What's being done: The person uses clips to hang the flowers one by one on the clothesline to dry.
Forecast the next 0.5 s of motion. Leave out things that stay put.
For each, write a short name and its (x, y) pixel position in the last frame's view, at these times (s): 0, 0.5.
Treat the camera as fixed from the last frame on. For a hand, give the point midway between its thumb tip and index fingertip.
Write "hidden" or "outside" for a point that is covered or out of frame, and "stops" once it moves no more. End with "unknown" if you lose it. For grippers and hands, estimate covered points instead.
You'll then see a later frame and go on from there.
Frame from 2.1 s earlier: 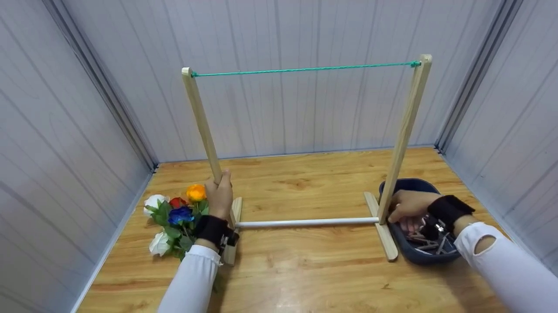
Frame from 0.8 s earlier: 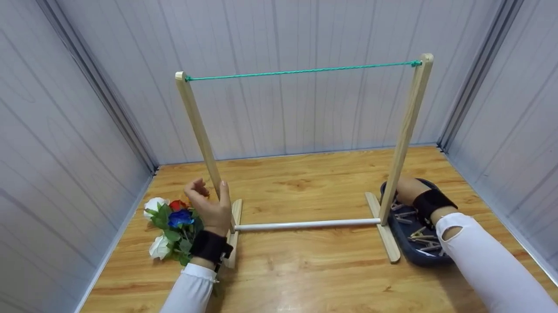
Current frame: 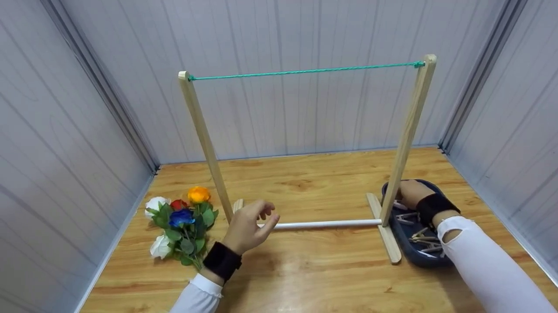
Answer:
right hand: (395, 199) (404, 188)

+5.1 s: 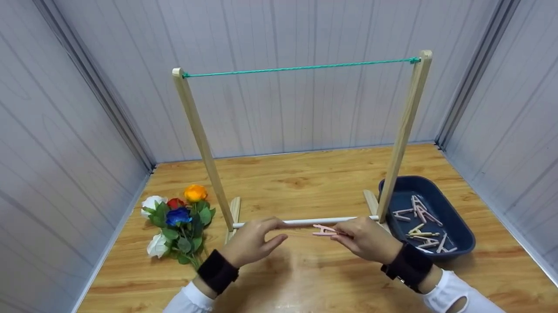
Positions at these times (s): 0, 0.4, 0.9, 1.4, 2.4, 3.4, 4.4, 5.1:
orange rose: (196, 200) (196, 200) (196, 200) (196, 200) (198, 202) (221, 201) (203, 188) (204, 191)
left hand: (285, 231) (251, 232) (221, 246) (213, 243) (206, 245) (209, 238) (207, 218) (201, 202)

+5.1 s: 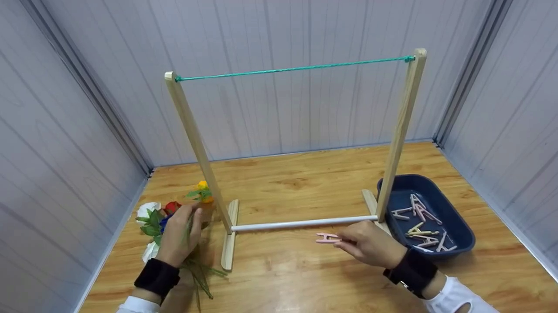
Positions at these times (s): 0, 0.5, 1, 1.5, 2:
orange rose: (201, 195) (203, 211) (208, 226) (210, 238) (226, 231)
pink clothespin: (328, 238) (327, 234) (326, 226) (325, 216) (307, 190)
left hand: (198, 206) (186, 196) (188, 193) (193, 193) (212, 183)
right hand: (334, 242) (331, 237) (330, 227) (330, 216) (316, 196)

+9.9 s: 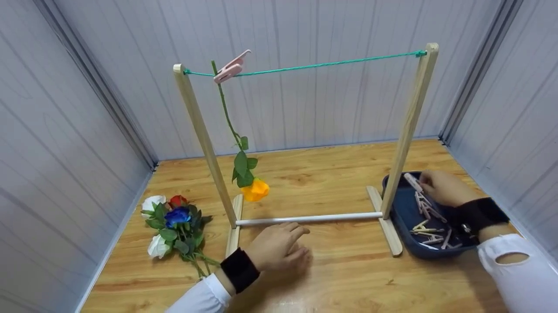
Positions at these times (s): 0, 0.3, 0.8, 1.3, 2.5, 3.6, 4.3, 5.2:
pale pink clothespin: (413, 183) (429, 168) (401, 190) (344, 221) (331, 222) (330, 228) (333, 228) (334, 230)
left hand: (306, 238) (308, 234) (317, 227) (331, 223) (326, 223) (324, 226) (279, 231) (222, 252)
right hand: (417, 185) (430, 172) (402, 190) (349, 218) (334, 223) (336, 231) (339, 233) (342, 236)

